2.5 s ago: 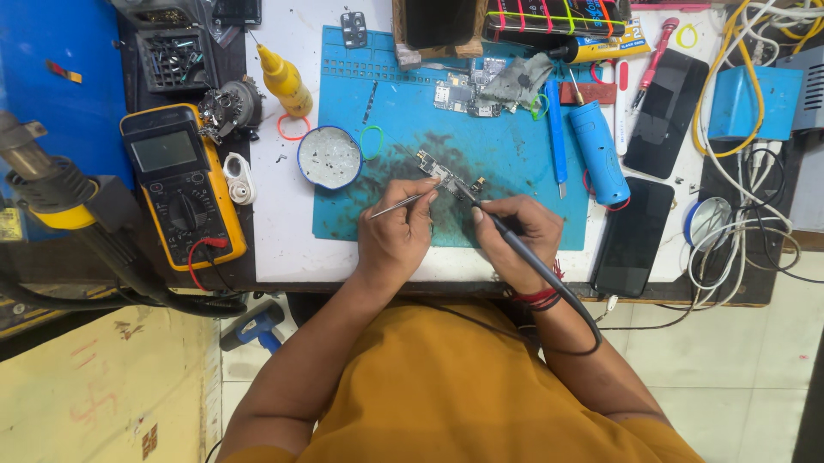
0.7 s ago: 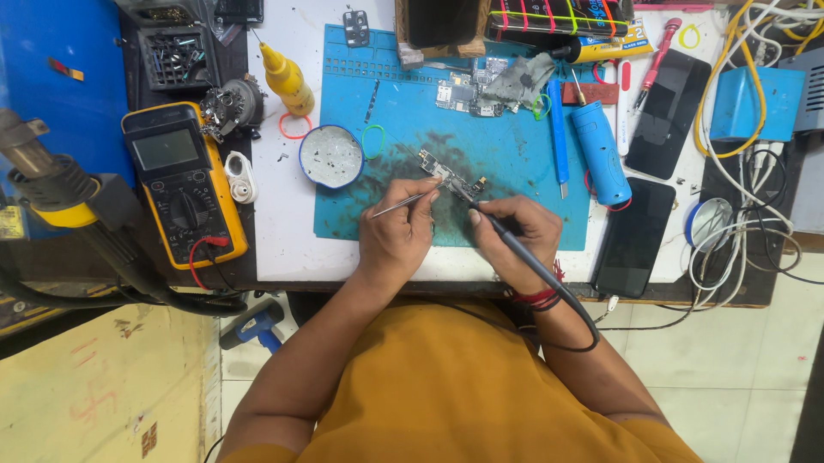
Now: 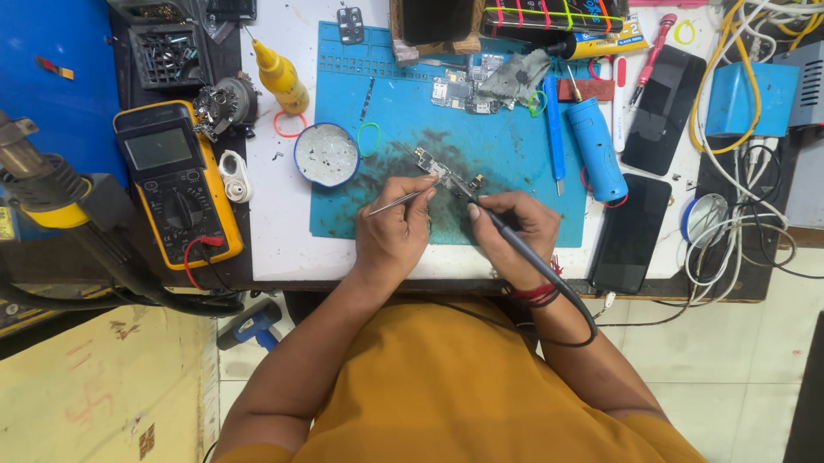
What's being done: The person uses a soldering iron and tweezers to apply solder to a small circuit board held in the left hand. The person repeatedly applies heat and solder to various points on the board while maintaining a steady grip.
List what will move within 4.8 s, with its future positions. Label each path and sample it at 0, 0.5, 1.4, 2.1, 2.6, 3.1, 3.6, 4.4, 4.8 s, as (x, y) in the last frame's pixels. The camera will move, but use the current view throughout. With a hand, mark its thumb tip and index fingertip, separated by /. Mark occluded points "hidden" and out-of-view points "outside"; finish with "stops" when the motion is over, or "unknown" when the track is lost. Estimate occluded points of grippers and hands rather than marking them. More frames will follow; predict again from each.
soldering iron: (511, 237) (511, 240) (514, 235) (513, 236) (512, 238) (490, 220) (477, 243) (508, 236) (506, 234)
metal tweezers: (400, 199) (401, 199) (404, 197) (402, 199) (401, 199) (393, 198) (378, 198) (401, 199) (401, 199)
left hand: (431, 189)/(426, 182) (430, 187)/(426, 180) (430, 187)/(427, 180) (432, 188)/(426, 181) (431, 188)/(427, 181) (426, 189)/(422, 181) (416, 190)/(408, 182) (434, 190)/(429, 184) (433, 190)/(429, 184)
right hand: (475, 205)/(484, 200) (474, 210)/(483, 207) (480, 205)/(489, 202) (477, 205)/(486, 200) (475, 209)/(483, 205) (477, 209)/(479, 175) (451, 218)/(457, 194) (471, 208)/(479, 203) (471, 206)/(480, 200)

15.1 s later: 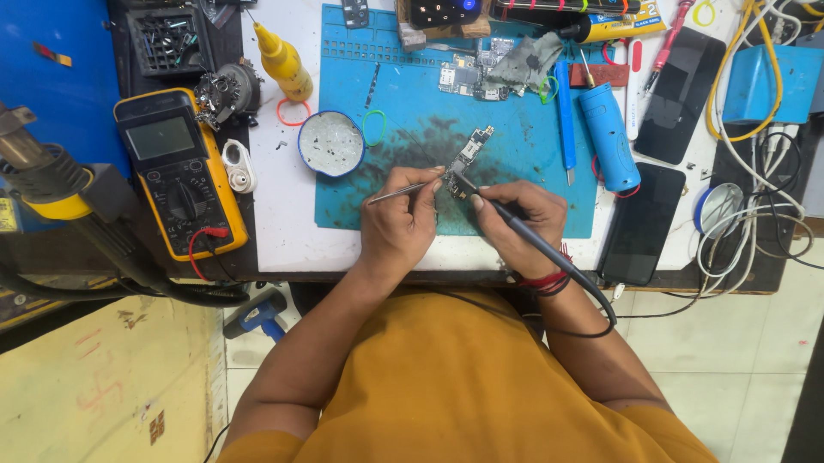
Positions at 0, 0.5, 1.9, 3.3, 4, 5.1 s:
metal tweezers: (404, 190) (404, 189) (406, 191) (381, 185) (404, 183) (404, 185)
right hand: (479, 198)/(485, 192) (477, 199)/(481, 190) (481, 192)/(488, 182) (491, 182)/(496, 147) (479, 203)/(488, 197) (479, 201)/(488, 196)

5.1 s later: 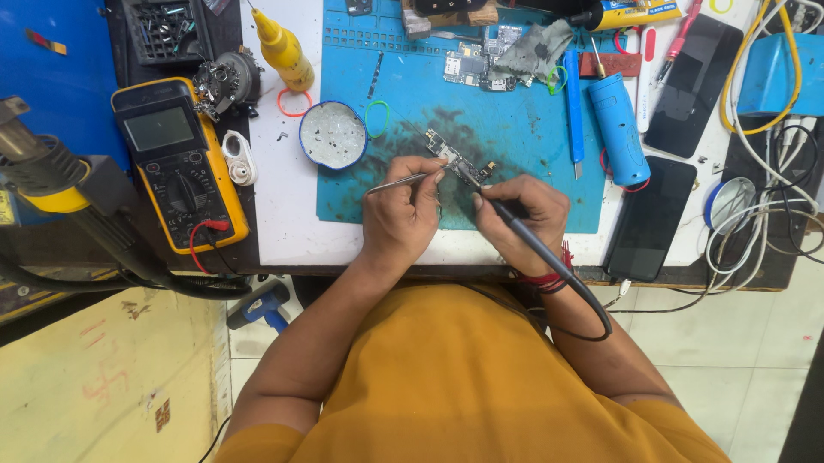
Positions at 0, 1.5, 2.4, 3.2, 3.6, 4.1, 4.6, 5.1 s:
soldering iron: (515, 225) (517, 222) (491, 211) (503, 213) (525, 221) stops
right hand: (480, 198)/(489, 192) (483, 193)/(493, 189) (471, 178)/(471, 160) (475, 184)/(484, 157) (496, 187)/(506, 186) (489, 193)/(498, 193) stops

